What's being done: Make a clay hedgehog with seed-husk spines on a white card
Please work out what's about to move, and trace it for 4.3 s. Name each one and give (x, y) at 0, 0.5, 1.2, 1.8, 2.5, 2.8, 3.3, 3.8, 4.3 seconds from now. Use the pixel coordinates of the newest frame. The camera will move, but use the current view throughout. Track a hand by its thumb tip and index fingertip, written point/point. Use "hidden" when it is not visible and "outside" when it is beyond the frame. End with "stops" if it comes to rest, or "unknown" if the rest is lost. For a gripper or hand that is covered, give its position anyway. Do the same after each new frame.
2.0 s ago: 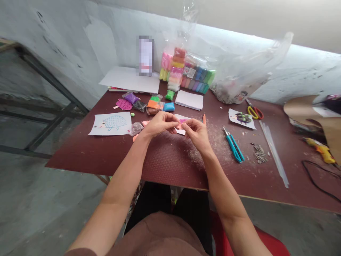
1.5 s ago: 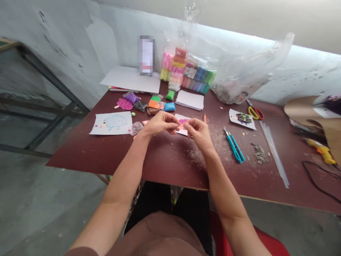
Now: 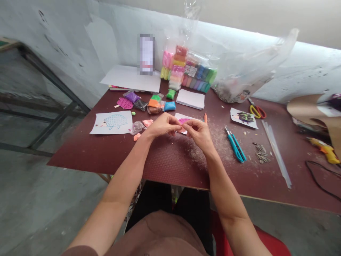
left hand: (184, 129)/(182, 131) (186, 124)/(182, 127) (188, 126)/(184, 127) (186, 124)/(183, 126) (189, 126)/(183, 129) (187, 123)/(182, 127) (188, 124)/(181, 128) (187, 125)/(182, 129) (185, 121)/(181, 124)

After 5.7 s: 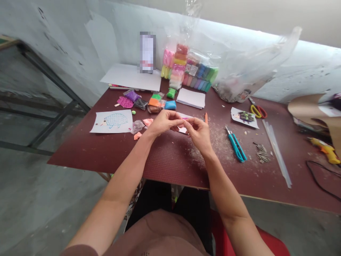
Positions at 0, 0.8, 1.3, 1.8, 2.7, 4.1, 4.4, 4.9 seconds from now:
left hand: (189, 122)/(182, 123) (188, 129)/(185, 128) (187, 128)/(182, 129) (188, 124)/(182, 125) (190, 126)/(182, 128) (189, 124)/(182, 125) (188, 124)/(182, 125) (187, 122)/(186, 118)
right hand: (182, 120)/(181, 122) (183, 121)/(184, 125) (182, 123)/(183, 126) (183, 122)/(182, 123) (182, 123)/(182, 125) (187, 124)/(179, 123) (189, 122)/(183, 117) (182, 121)/(185, 127)

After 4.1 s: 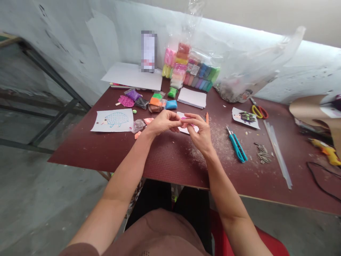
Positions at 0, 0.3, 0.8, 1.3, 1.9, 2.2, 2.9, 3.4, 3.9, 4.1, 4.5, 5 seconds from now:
left hand: (190, 124)/(183, 125) (189, 124)/(183, 125) (188, 121)/(187, 117) (190, 122)/(189, 121) (189, 122)/(189, 121) (189, 125)/(188, 125) (191, 126)/(187, 126) (190, 126)/(186, 127) (188, 127)/(186, 128) (187, 128)/(185, 130) (188, 126)/(189, 127) (188, 125)/(187, 127)
right hand: (188, 124)/(180, 122) (189, 122)/(184, 117) (183, 121)/(186, 127) (185, 121)/(187, 124) (184, 120)/(186, 126) (185, 120)/(188, 127) stops

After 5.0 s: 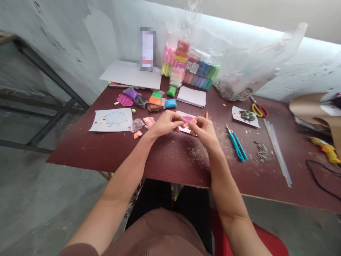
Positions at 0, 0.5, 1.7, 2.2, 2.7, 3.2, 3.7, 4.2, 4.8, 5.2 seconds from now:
small peach-pink clay piece: (186, 124) (186, 124) (177, 112) (178, 114) (180, 115) (182, 117) (180, 115) (180, 116) stops
left hand: (188, 124)/(187, 126) (188, 124)/(188, 126) (185, 115)/(179, 113) (188, 113)/(179, 114) (189, 115)/(180, 114) (188, 119)/(182, 115) (188, 117)/(180, 113) (187, 118)/(181, 114) (189, 120)/(182, 118) (191, 117)/(183, 117)
right hand: (187, 120)/(189, 126) (187, 119)/(189, 123) (187, 119)/(182, 114) (184, 121)/(178, 114) (183, 119)/(182, 115) (185, 118)/(184, 122) (186, 118)/(184, 117) (187, 118)/(184, 120) (184, 120)/(184, 125) (188, 119)/(183, 114)

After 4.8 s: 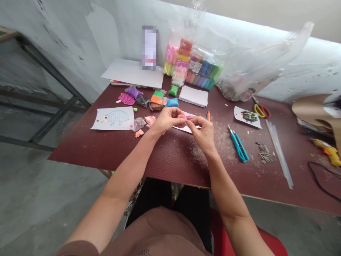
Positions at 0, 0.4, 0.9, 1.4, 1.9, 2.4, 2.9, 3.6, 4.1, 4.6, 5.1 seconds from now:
left hand: (191, 120)/(184, 118) (193, 116)/(185, 117) (193, 115)/(185, 116) (196, 127)/(190, 119) (192, 127)/(188, 117) (192, 122)/(187, 122) (188, 122)/(186, 122) (192, 122)/(186, 121) (189, 125)/(185, 120) (185, 125)/(182, 118) (174, 116)/(177, 113)
right hand: (186, 119)/(186, 124) (189, 119)/(185, 113) (188, 119)/(182, 114) (188, 117)/(186, 122) (185, 120)/(186, 122) (188, 119)/(188, 122) (183, 126)/(184, 121) (186, 121)/(187, 124) (186, 122)/(187, 126) (186, 122)/(187, 125) (185, 115)/(186, 119)

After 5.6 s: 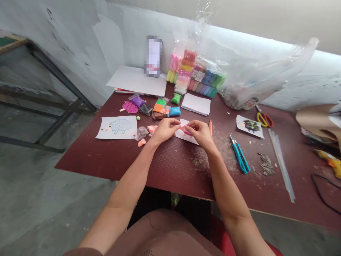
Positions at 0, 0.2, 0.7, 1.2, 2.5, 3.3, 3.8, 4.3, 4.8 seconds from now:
small peach-pink clay piece: (182, 128) (183, 128) (184, 130) (183, 130) (183, 130) (186, 129) (190, 129) (185, 132) (189, 127)
left hand: (181, 126)/(182, 125) (182, 127)/(182, 125) (188, 130)/(184, 130) (185, 129)/(184, 132) (186, 128)/(182, 128) (185, 126)/(183, 125) (179, 138)/(177, 142) (185, 131)/(185, 130) (177, 126)/(179, 123)

